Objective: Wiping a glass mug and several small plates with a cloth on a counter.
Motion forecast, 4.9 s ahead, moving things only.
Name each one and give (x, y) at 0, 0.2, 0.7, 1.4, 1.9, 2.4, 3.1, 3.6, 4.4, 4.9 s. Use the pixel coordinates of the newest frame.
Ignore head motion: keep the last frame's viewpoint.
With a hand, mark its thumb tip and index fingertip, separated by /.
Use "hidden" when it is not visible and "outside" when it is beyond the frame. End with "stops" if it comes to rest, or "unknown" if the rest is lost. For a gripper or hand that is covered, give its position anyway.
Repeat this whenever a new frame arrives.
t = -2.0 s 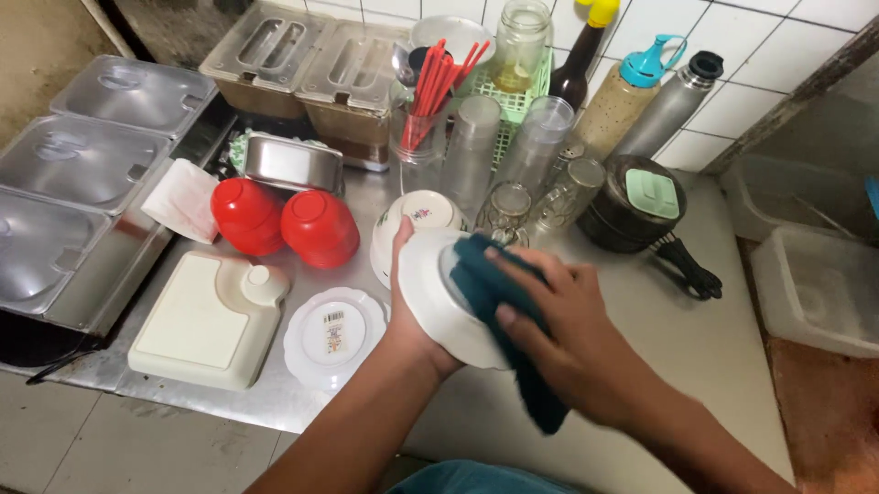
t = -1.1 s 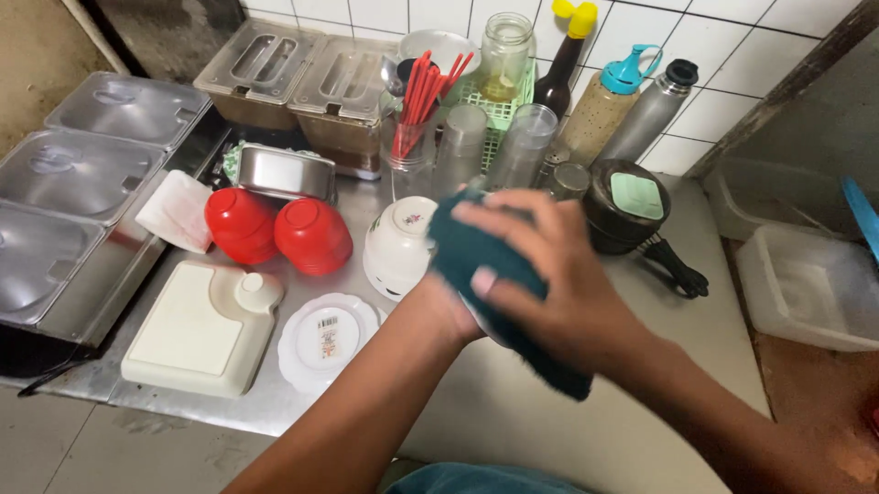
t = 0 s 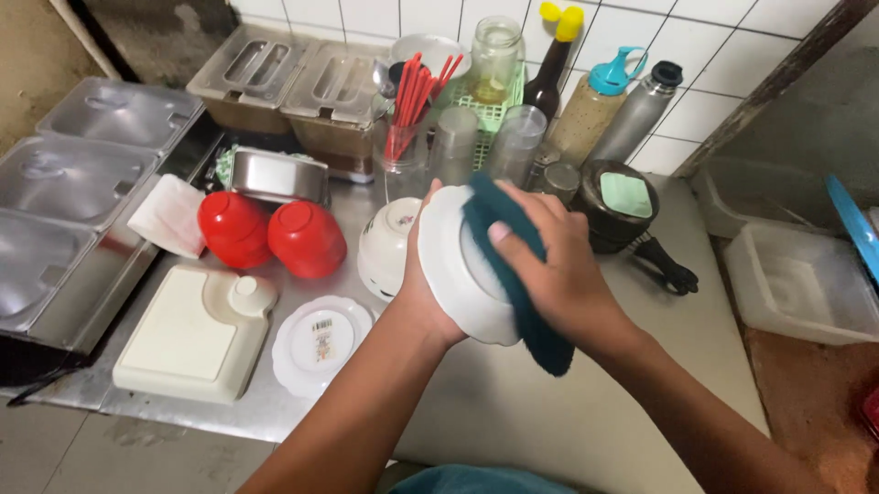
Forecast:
dark teal cloth: (515, 268) (474, 276) (490, 291) (465, 284) (459, 310) (467, 301) (505, 302) (477, 296) (509, 273) (496, 288)
small white plate with green rim: (474, 263) (451, 249) (432, 252) (436, 255) (430, 250) (451, 256) (467, 275) (478, 294) (472, 278) (452, 239)
left hand: (435, 180)/(490, 188) (399, 179)/(471, 190) (373, 198)/(444, 198) (386, 197)/(451, 192) (366, 192)/(459, 186) (405, 200)/(485, 211) (420, 197)/(498, 209) (441, 201)/(516, 226) (421, 189)/(486, 202) (404, 185)/(469, 197)
right hand: (487, 252)/(484, 199) (479, 268)/(486, 210) (473, 278)/(468, 233) (458, 268)/(447, 216) (462, 302)/(444, 250) (465, 312)/(444, 252) (515, 290)/(500, 237) (481, 266)/(471, 229) (492, 255)/(481, 220) (498, 273)/(491, 235)

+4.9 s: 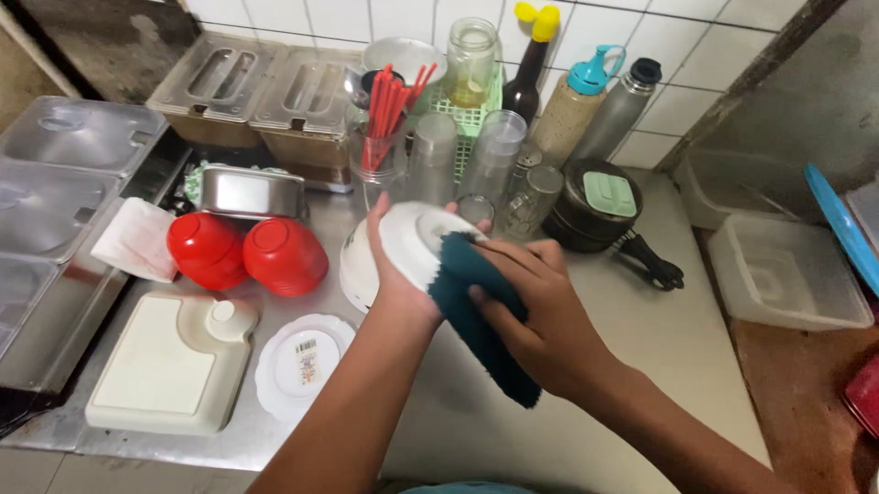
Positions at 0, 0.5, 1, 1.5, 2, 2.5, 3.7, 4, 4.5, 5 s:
dark teal cloth: (481, 310) (488, 241) (485, 257) (491, 266) (493, 270) (486, 276) (489, 274) (493, 277) (472, 303) (508, 348)
small white plate with green rim: (434, 252) (475, 219) (463, 242) (473, 267) (470, 273) (456, 264) (469, 264) (469, 266) (454, 255) (444, 321)
left hand: (381, 197)/(451, 206) (432, 161)/(488, 172) (418, 184)/(479, 192) (424, 196)/(492, 207) (418, 209)/(481, 208) (408, 203)/(470, 206) (420, 197)/(483, 205) (419, 206)/(481, 212) (399, 196)/(485, 205) (465, 292)/(484, 308)
right hand: (483, 295)/(474, 253) (486, 215)/(480, 183) (469, 245)/(458, 201) (475, 244)/(473, 214) (473, 241)/(472, 211) (476, 251)/(472, 220) (470, 241)/(465, 208) (475, 257)/(462, 227) (479, 278)/(466, 250) (501, 319)/(493, 291)

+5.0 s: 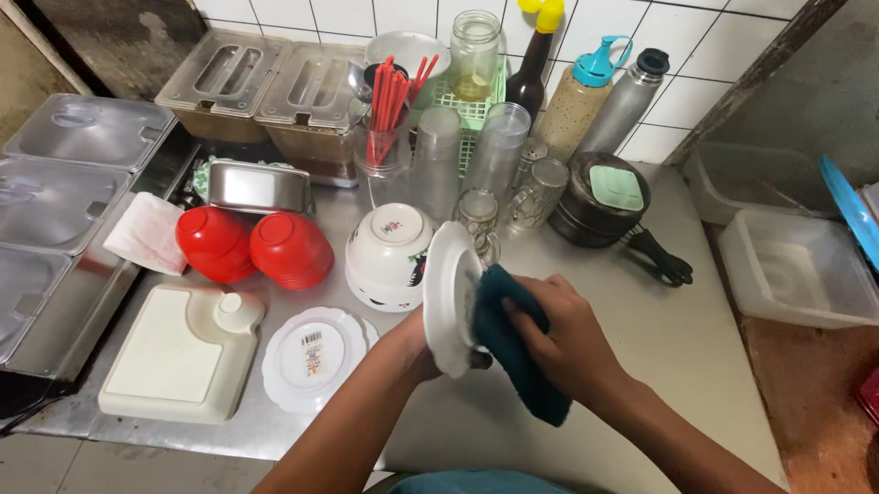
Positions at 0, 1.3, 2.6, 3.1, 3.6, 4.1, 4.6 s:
dark teal cloth: (516, 338) (564, 413) (574, 400) (505, 298) (484, 267) (474, 265) (497, 251)
small white plate with green rim: (453, 298) (472, 323) (474, 339) stops
small white plate with green rim: (313, 357) (315, 356) (311, 341) (408, 289) (470, 276) (473, 265) (479, 272)
left hand: (474, 282)/(493, 299) (356, 369)/(305, 311) (341, 349)/(281, 286) (332, 245)/(421, 228) (440, 232)/(484, 225) (434, 226)/(490, 223) (446, 226)/(489, 214)
right hand: (510, 308)/(502, 280) (514, 330)/(527, 319) (564, 403)/(581, 351) (493, 290)/(534, 210) (473, 280)/(474, 225) (473, 295)/(464, 236) (485, 278)/(478, 227)

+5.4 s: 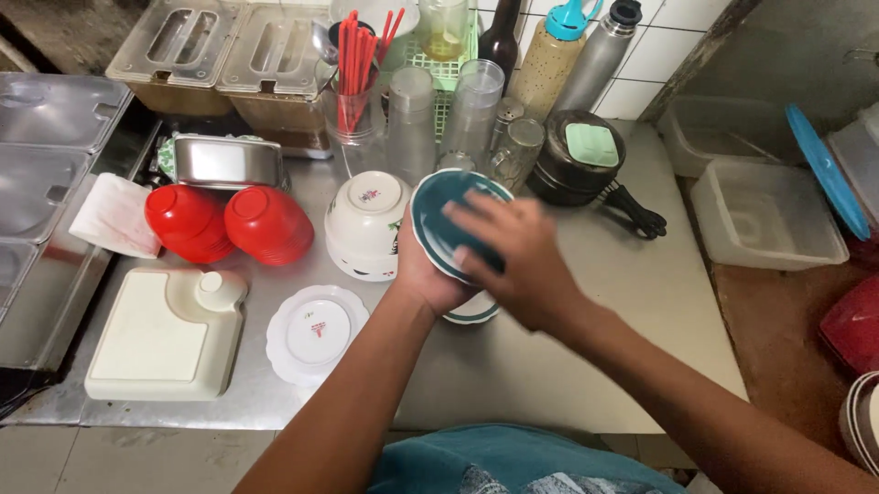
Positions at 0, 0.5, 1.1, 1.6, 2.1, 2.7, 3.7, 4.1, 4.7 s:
dark teal cloth: (460, 233) (455, 245) (458, 241) (460, 234) (498, 211) (474, 269) (511, 241) (505, 257) (470, 276)
small white plate with green rim: (464, 228) (459, 233) (459, 239) (457, 225) (473, 239) (461, 232) (471, 246) (465, 259) (458, 245)
left hand: (429, 195)/(470, 180) (415, 202)/(465, 196) (420, 201)/(471, 194) (416, 191)/(465, 186) (420, 182)/(478, 177) (416, 183)/(480, 192) (428, 183)/(485, 193) (423, 194)/(490, 207) (418, 189)/(483, 204)
right hand: (467, 255)/(458, 211) (458, 278)/(445, 229) (464, 264)/(453, 218) (468, 262)/(453, 221) (488, 218)/(477, 184) (472, 275)/(462, 235) (488, 235)/(495, 197) (482, 254)/(484, 216) (458, 275)/(455, 232)

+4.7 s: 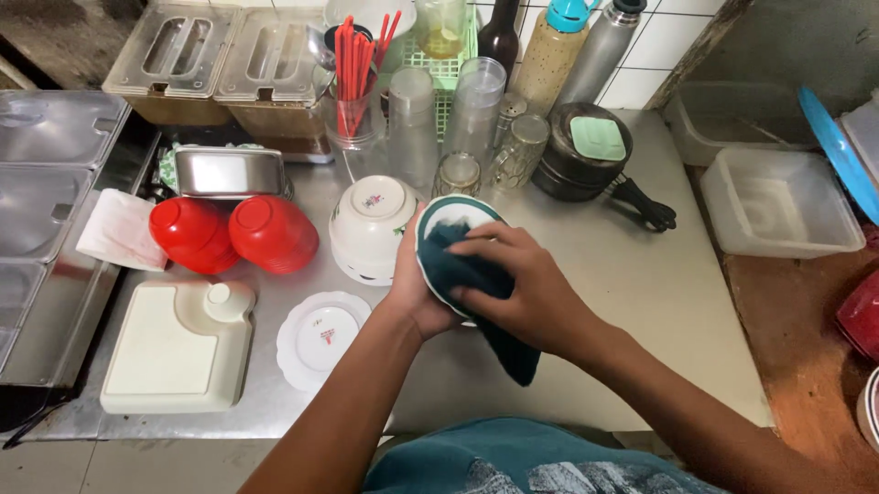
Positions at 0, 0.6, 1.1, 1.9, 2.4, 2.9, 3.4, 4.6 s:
dark teal cloth: (478, 291) (526, 260) (457, 245) (447, 260) (506, 229) (536, 243) (550, 250) (537, 240)
small white plate with green rim: (464, 257) (478, 262) (472, 238) (473, 237) (488, 253) (464, 229) (478, 268) (468, 222)
left hand: (422, 201)/(490, 215) (436, 200)/(501, 211) (432, 185)/(490, 192) (419, 192)/(485, 200) (431, 180)/(512, 198) (438, 203)/(488, 204) (468, 227)/(463, 237) (442, 196)/(454, 208)
right hand: (466, 290)/(461, 246) (499, 244)/(511, 208) (477, 270)/(460, 228) (468, 289)/(440, 241) (492, 213)/(482, 171) (509, 198)/(505, 181) (502, 210)/(499, 204) (522, 192)/(513, 193)

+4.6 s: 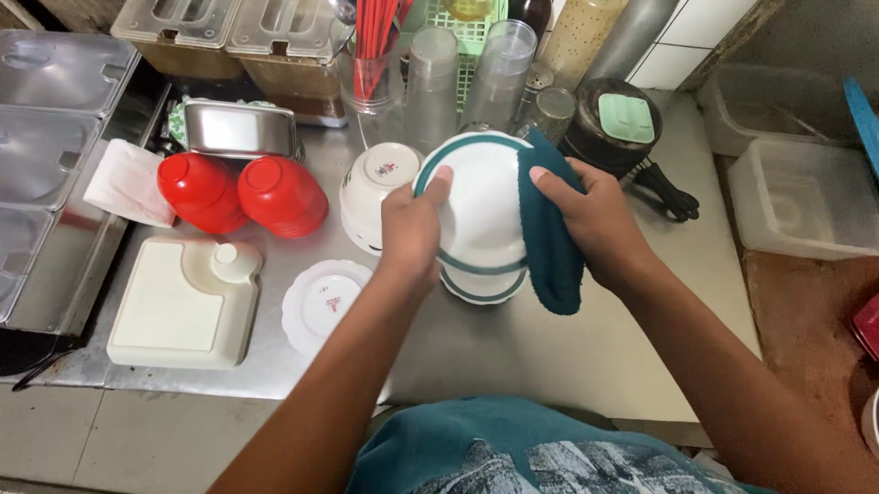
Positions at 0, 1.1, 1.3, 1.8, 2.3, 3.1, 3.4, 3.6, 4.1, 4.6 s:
dark teal cloth: (549, 226) (561, 271) (556, 243) (567, 279) (547, 267) (506, 259) (447, 240) (474, 231) (476, 218) (472, 238)
small white plate with green rim: (478, 204) (496, 285) (484, 222) (505, 303) (487, 256) (460, 230) (469, 234) (472, 250) (475, 253) (469, 265)
left hand: (451, 175)/(463, 189) (487, 225)/(496, 239) (462, 188)/(471, 208) (491, 227)/(500, 248) (446, 201)/(457, 223) (428, 191)/(451, 201) (440, 187)/(495, 181) (447, 184)/(498, 176) (462, 187)/(511, 184) (451, 195)/(503, 181)
right hand: (536, 176)/(527, 176) (521, 232)/(512, 225) (542, 196)/(532, 188) (519, 245)/(506, 238) (528, 224)/(521, 219) (486, 223)/(494, 187) (454, 248)/(435, 199) (461, 210)/(446, 170) (459, 207)/(449, 177) (461, 260)/(428, 214)

